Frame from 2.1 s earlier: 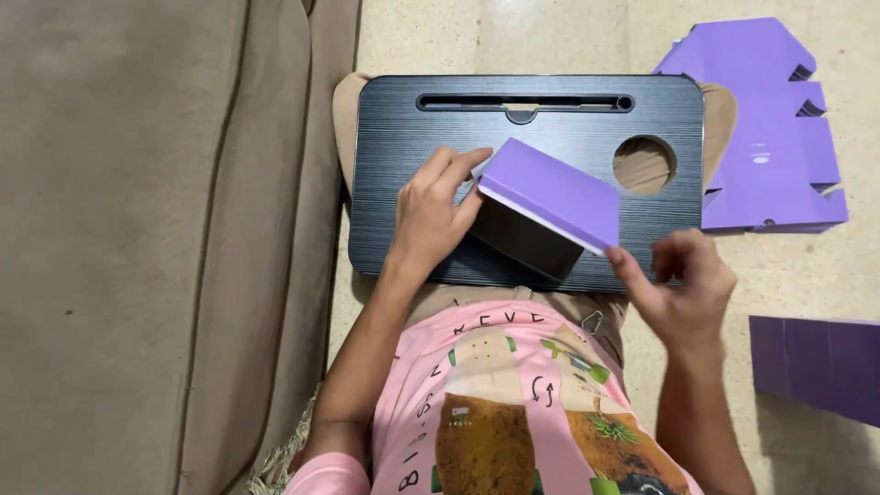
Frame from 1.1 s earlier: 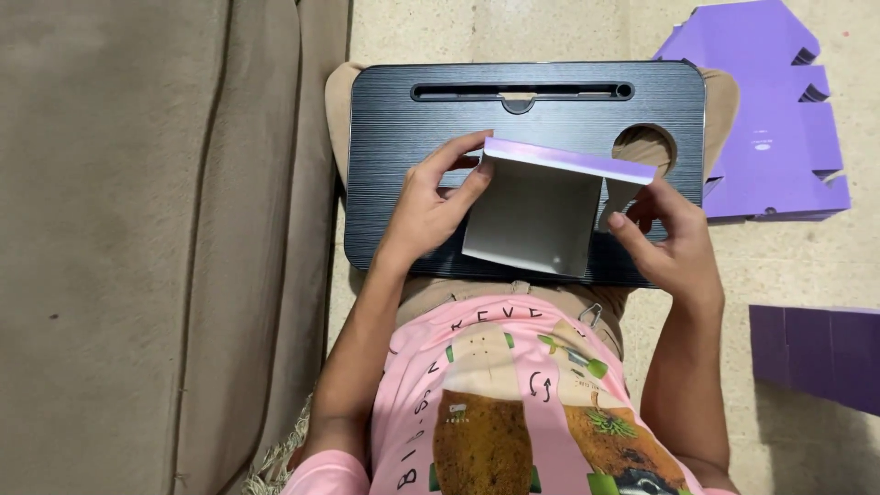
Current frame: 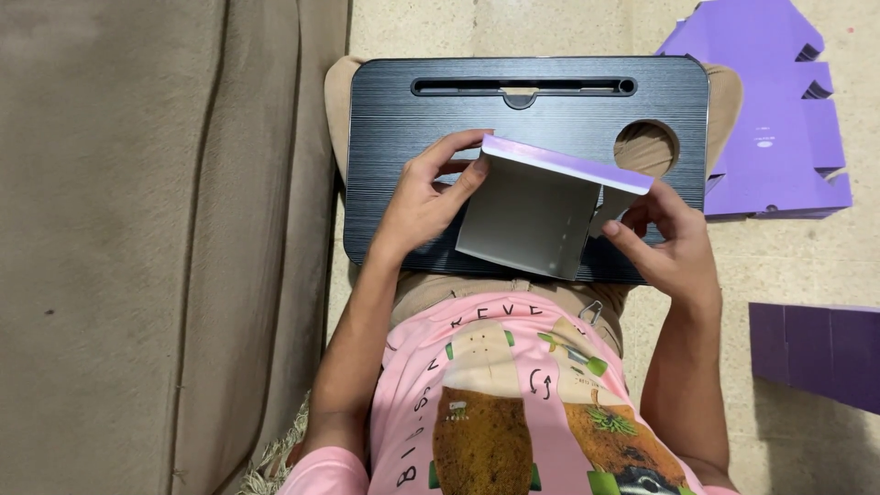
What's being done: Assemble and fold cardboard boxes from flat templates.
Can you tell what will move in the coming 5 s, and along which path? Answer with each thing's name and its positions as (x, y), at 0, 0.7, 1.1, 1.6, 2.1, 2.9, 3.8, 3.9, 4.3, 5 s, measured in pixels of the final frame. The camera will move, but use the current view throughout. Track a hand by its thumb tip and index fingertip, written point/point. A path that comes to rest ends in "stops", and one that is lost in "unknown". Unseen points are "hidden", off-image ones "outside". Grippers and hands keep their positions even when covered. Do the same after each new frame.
purple cardboard box: (542, 203) (540, 203) (541, 204) (546, 199) (544, 196) (534, 193) (531, 192) (534, 192) (529, 191) (511, 187)
left hand: (486, 158)/(490, 131) (486, 160)/(490, 133) (487, 163)/(490, 135) (484, 202)/(491, 163) (486, 218)/(493, 166) (467, 243)/(487, 202) (486, 241)/(490, 150) (483, 242)/(489, 150) (478, 194)/(478, 130) (452, 161)/(462, 127)
right hand: (608, 226)/(626, 176) (605, 230)/(627, 172) (604, 232)/(626, 175) (606, 218)/(625, 165) (627, 216)/(624, 165) (593, 258)/(595, 188) (581, 248)/(594, 187) (581, 247)/(596, 185) (585, 228)/(604, 171) (546, 232)/(579, 159)

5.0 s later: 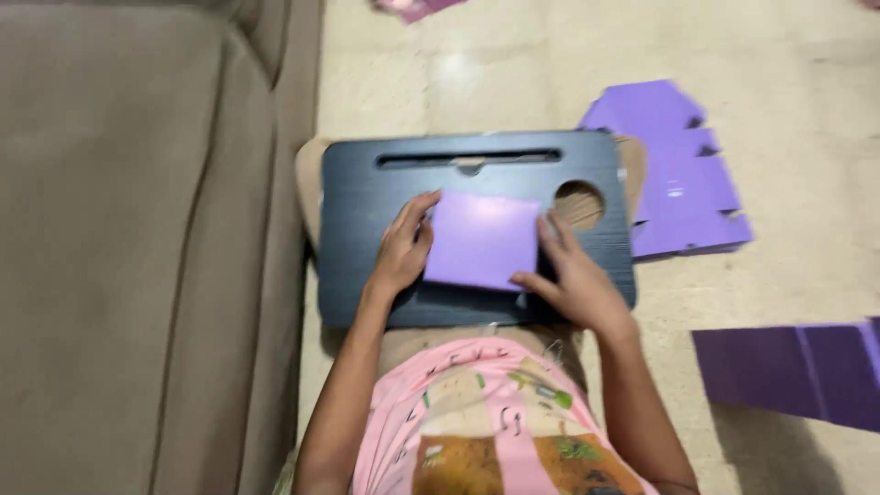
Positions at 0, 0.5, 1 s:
purple cardboard box: (481, 242) (405, 271) (427, 223)
left hand: (429, 221)/(436, 192) (356, 271)/(332, 251) (392, 387)/(360, 329)
right hand: (514, 279)/(537, 217) (458, 282)/(442, 248) (515, 220)/(492, 161)

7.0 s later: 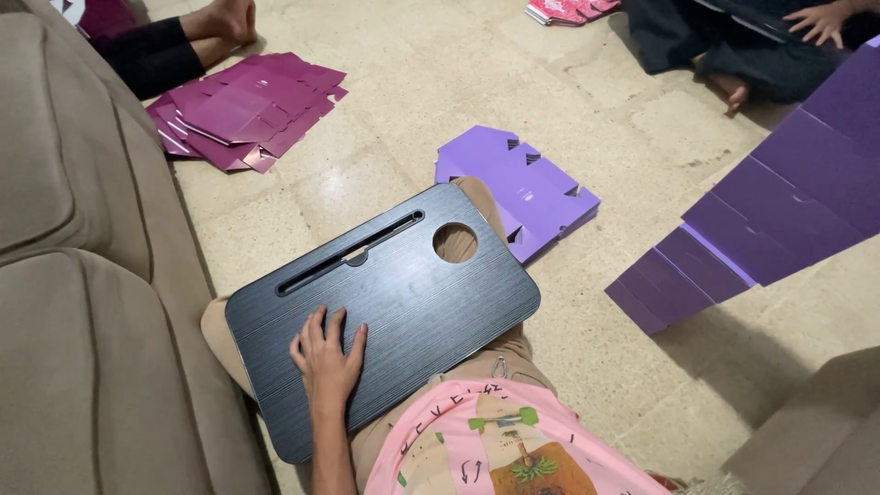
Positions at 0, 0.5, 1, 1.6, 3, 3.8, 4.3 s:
purple flat box template: (517, 190) (517, 190) (517, 190) (517, 190) (458, 175) (376, 277) (359, 276)
left hand: (363, 329)/(344, 311) (362, 331)/(344, 313) (363, 322)/(343, 309) (351, 322)/(332, 308) (384, 330)/(375, 319) (418, 362)/(406, 301) (390, 330)/(393, 313)

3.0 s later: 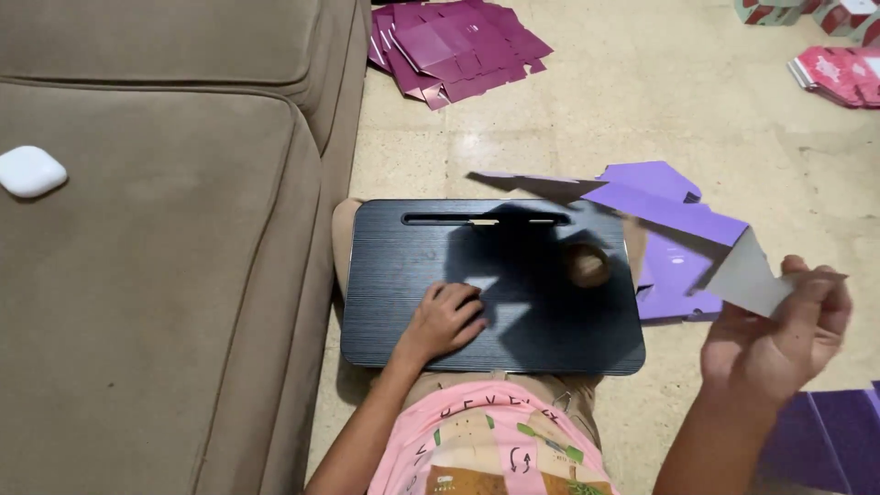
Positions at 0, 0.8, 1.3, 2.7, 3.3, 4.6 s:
purple flat box template: (657, 223) (508, 269) (497, 261) (526, 248) (507, 249) (497, 249)
left hand: (484, 318)/(480, 303) (509, 370)/(518, 304) (494, 324)/(504, 309) (494, 312)/(490, 339) (481, 305)/(484, 323) (478, 297)/(482, 322)
right hand: (819, 276)/(817, 277) (637, 303)/(614, 301) (602, 305)/(592, 305) (504, 308)/(505, 329) (498, 299)/(494, 324) (508, 299)/(500, 321)

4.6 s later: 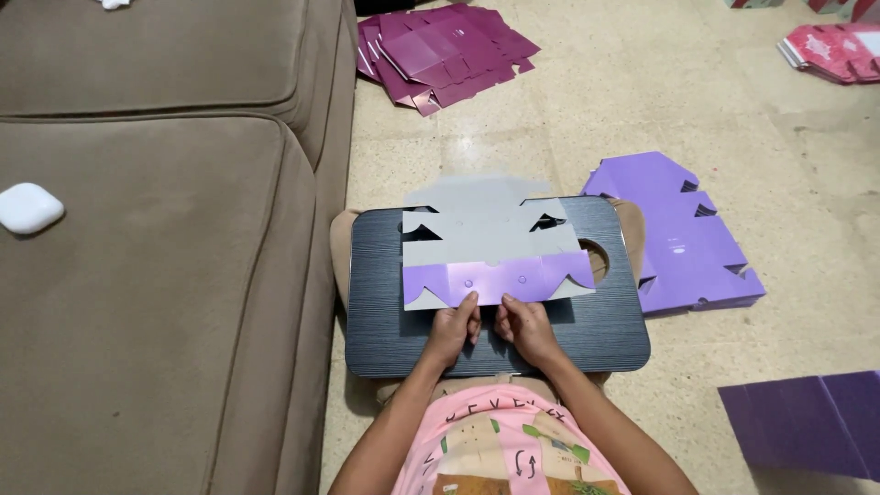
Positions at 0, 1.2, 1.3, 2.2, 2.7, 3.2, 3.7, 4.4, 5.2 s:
purple flat box template: (488, 245) (464, 246) (464, 243) (463, 241) (466, 236) (481, 248) (486, 266) stops
left hand: (473, 294)/(478, 319) (483, 298)/(487, 322) (478, 295)/(483, 320) (471, 289)/(481, 311) (474, 294)/(491, 315) (491, 306)/(488, 302) (477, 298)/(477, 282) (471, 299)/(473, 269) (484, 281)/(471, 253)
right hand: (503, 294)/(496, 317) (498, 301)/(490, 324) (499, 301)/(491, 324) (476, 329)/(479, 313) (511, 295)/(486, 287) (523, 239)/(510, 238) (510, 252)/(504, 244) (473, 285)/(477, 254) (486, 284)/(485, 255)

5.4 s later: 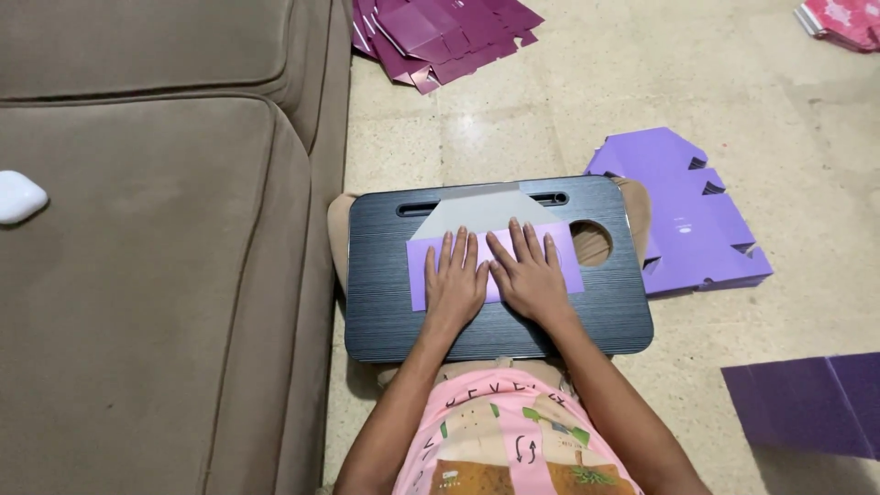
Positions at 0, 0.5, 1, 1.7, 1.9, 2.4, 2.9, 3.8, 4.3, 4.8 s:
purple flat box template: (492, 250) (490, 251) (489, 250) (489, 272) (500, 258) (516, 242) (483, 251) (488, 265) (479, 269) (478, 272)
left hand: (490, 266)/(477, 236) (504, 272)/(491, 243) (502, 273)/(490, 243) (491, 272)/(469, 246) (510, 281)/(487, 254) (476, 281)/(492, 285) (408, 277)/(423, 282) (443, 279)/(438, 251) (464, 270)/(455, 244) (486, 286)/(471, 253)
right hand: (492, 265)/(487, 237) (508, 263)/(507, 233) (503, 286)/(505, 250) (501, 330)/(498, 281) (511, 310)/(532, 271) (629, 282)/(683, 281) (599, 268)/(629, 250) (589, 271)/(560, 262) (496, 317)/(489, 298) (480, 254)/(497, 222)

